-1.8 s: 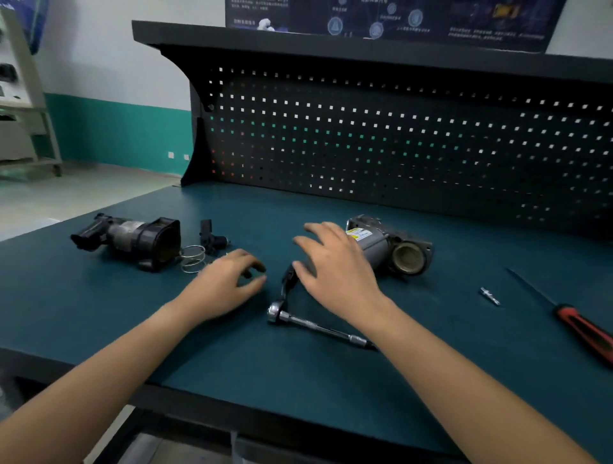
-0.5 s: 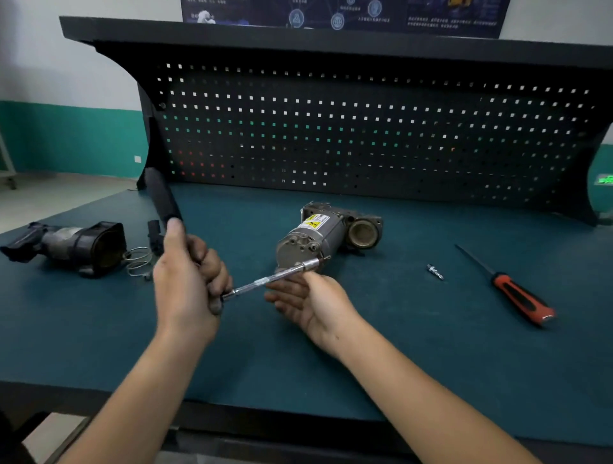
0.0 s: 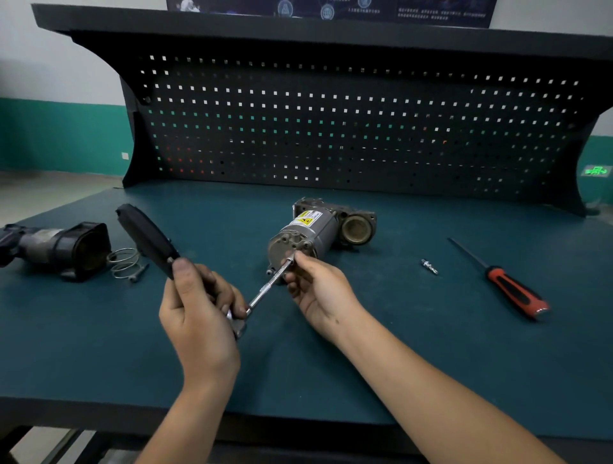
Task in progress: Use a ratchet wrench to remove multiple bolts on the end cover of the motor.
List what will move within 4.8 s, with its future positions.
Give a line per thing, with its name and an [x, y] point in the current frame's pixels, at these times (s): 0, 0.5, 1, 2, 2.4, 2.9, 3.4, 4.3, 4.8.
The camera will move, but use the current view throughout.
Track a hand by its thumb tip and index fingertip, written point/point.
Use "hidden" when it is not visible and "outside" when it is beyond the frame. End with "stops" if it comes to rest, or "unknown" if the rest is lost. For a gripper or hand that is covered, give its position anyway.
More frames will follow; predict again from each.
ratchet wrench with black handle and extension bar: [192, 282] [224, 284] [211, 259] [137, 256] [151, 250] [171, 266] [208, 248] [218, 190] [188, 121]
left hand: [178, 259]/[209, 288] [217, 262]/[238, 281] [204, 231]/[182, 208] [109, 196]/[146, 220] [121, 181]/[168, 235] [151, 219]/[194, 223] [231, 247]/[236, 240] [234, 194]/[237, 192] [201, 140]/[203, 126]
right hand: [290, 255]/[286, 257] [296, 254]/[286, 255] [300, 245]/[279, 250] [291, 261]/[283, 267] [282, 312]/[288, 322] [313, 299]/[321, 324] [292, 348]/[314, 365] [298, 282]/[323, 299] [319, 254]/[360, 289]

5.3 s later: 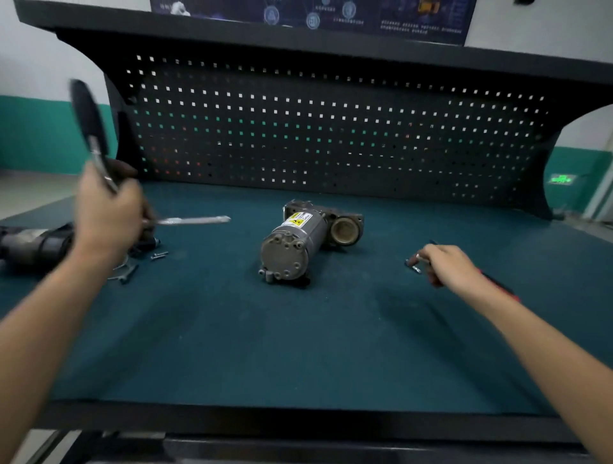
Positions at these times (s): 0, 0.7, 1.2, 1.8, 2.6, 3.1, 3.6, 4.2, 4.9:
ratchet wrench with black handle and extension bar: [103, 170] [244, 227] [241, 225] [219, 214] [217, 209] [223, 208] [167, 244] [199, 265] [226, 253]
chrome bit socket with dark tip: [413, 260] [426, 256] stops
small all-chrome bit socket: [414, 268] [414, 268] [409, 258] [336, 250] [316, 251] [322, 247] [273, 251] [286, 249] [291, 254]
left hand: [122, 177]/[125, 169] [253, 230]/[261, 226] [250, 230]/[259, 226] [231, 221]/[238, 214] [231, 211]/[236, 207] [233, 209]/[240, 209] [173, 223]/[184, 227] [192, 229]/[227, 225] [221, 200]/[241, 224]
right hand: [418, 251]/[409, 268] [429, 253]/[437, 258] [399, 260]/[409, 263] [322, 270]/[323, 259] [319, 267]/[315, 261] [313, 256]/[307, 251] [273, 254]/[267, 254] [283, 254]/[277, 255] [289, 249]/[277, 253]

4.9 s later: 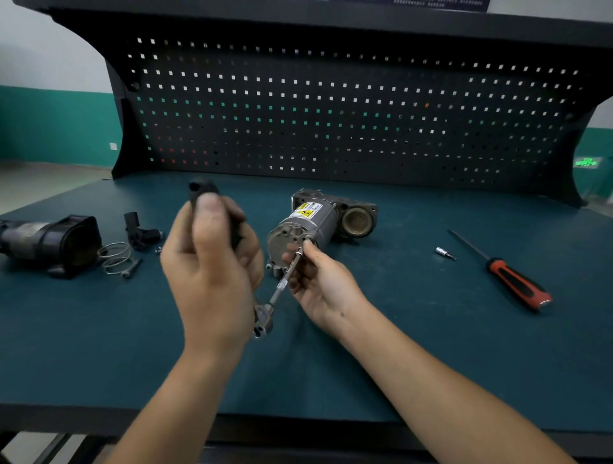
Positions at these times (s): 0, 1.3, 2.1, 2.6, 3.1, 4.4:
ratchet wrench with black handle and extension bar: [228, 251] [287, 264] [312, 325] [255, 249] [215, 247] [198, 245]
left hand: [215, 194]/[240, 221] [334, 253]/[339, 274] [373, 328]/[345, 326] [281, 185]/[278, 226] [218, 184]/[241, 177] [161, 222]/[201, 221]

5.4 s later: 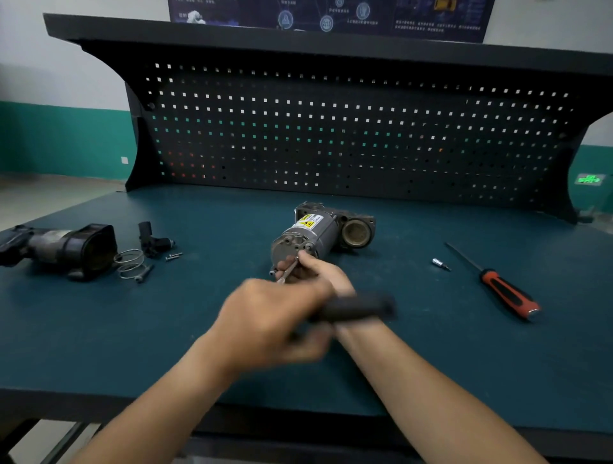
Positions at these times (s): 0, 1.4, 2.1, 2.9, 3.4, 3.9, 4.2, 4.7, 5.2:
ratchet wrench with black handle and extension bar: [316, 311] [214, 243] [217, 243] [205, 249] [209, 252] [279, 277] [223, 258] [310, 337] [216, 251]
left hand: [323, 305]/[328, 288] [195, 214]/[222, 231] [191, 213]/[221, 229] [170, 228]/[205, 245] [184, 227]/[213, 246] [302, 268]/[289, 275] [202, 237]/[224, 258] [327, 326]/[315, 310] [195, 225]/[224, 246]

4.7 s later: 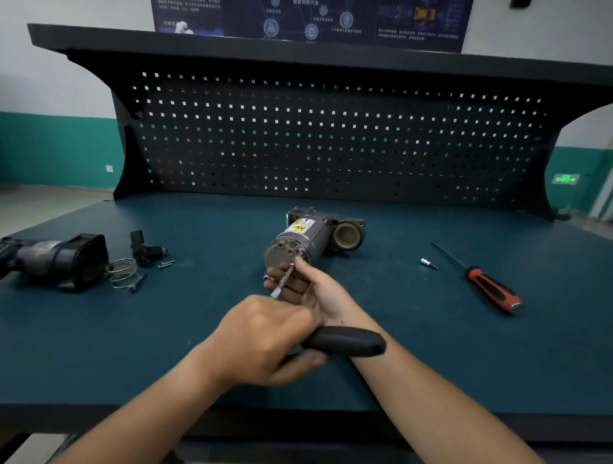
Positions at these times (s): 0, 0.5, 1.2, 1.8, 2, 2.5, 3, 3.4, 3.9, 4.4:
ratchet wrench with black handle and extension bar: [306, 338] [211, 257] [201, 259] [204, 261] [228, 267] [216, 249] [276, 309] [217, 263] [216, 246] [289, 335]
left hand: [324, 324]/[310, 311] [193, 232]/[220, 251] [177, 232]/[208, 254] [178, 230]/[211, 250] [214, 242]/[232, 262] [190, 214]/[222, 248] [324, 303]/[303, 306] [211, 231]/[228, 266] [201, 205]/[225, 247] [331, 325]/[301, 317]

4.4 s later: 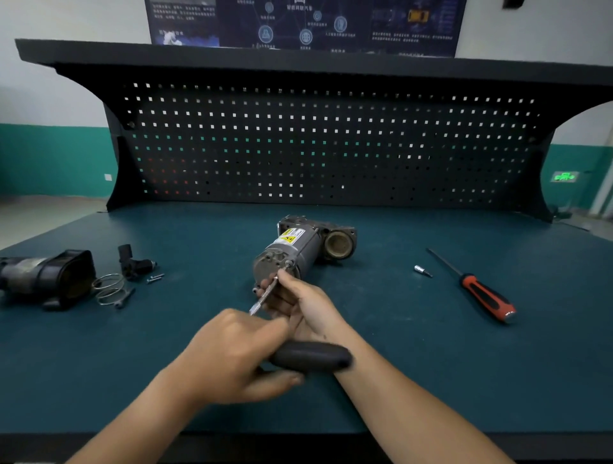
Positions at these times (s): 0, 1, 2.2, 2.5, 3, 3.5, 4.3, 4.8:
ratchet wrench with black handle and extension bar: [273, 354] [167, 286] [274, 371] [166, 280] [266, 363] [170, 288] [175, 278] [181, 281]
left hand: [311, 347]/[281, 338] [141, 256]/[178, 285] [300, 354]/[271, 345] [137, 248]/[170, 274] [290, 338]/[266, 335] [141, 254]/[176, 277] [146, 243]/[185, 271] [155, 254]/[191, 282]

